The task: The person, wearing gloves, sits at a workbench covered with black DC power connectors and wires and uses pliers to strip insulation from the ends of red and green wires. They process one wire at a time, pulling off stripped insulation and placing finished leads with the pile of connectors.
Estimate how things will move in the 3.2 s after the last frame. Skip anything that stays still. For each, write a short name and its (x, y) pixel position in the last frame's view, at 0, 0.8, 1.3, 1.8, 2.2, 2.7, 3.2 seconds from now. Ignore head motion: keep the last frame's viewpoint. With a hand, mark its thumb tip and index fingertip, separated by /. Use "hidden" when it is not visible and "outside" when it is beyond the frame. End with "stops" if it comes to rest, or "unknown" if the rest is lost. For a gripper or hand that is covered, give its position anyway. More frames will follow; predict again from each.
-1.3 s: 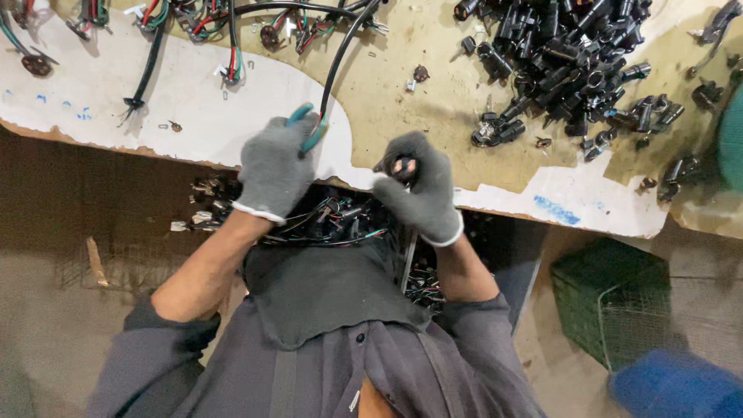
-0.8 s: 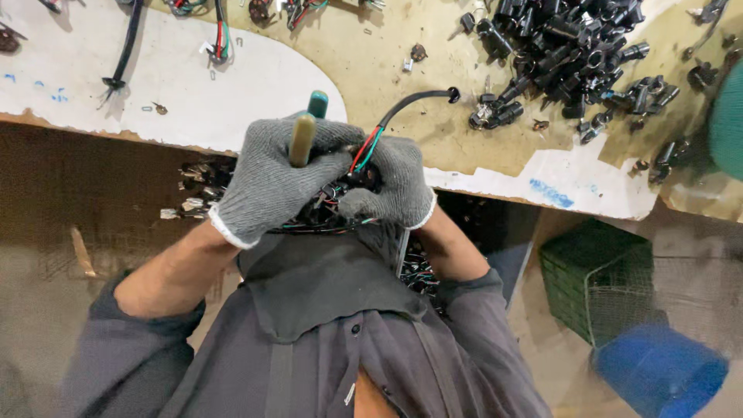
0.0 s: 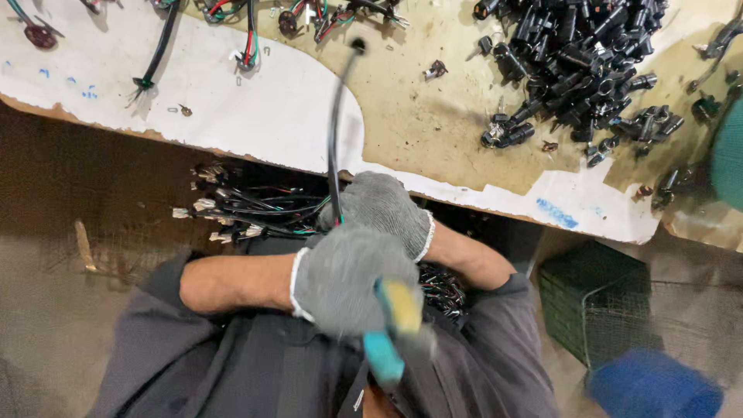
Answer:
pliers with teal and yellow handles: (391, 331) (333, 56) (363, 22) (338, 151) (363, 153) (333, 306) (244, 126)
black cable with red and green wires: hidden outside (376, 50) (387, 108) (392, 104) (355, 131) (384, 64)
black cylindrical connector housing: hidden (484, 89) (431, 168) (382, 181) hidden hidden hidden
left hand: (391, 278)/(397, 263) (342, 65)/(333, 65) (354, 30)/(353, 25) (363, 183)/(374, 152) (370, 177)/(380, 148) (365, 327)/(371, 292) (329, 185)/(316, 134)
right hand: (332, 240)/(336, 216) (461, 90)/(492, 70) (421, 153)/(424, 150) (353, 212)/(370, 161) (345, 198)/(350, 168) (333, 235)/(338, 216) (386, 152)/(395, 144)

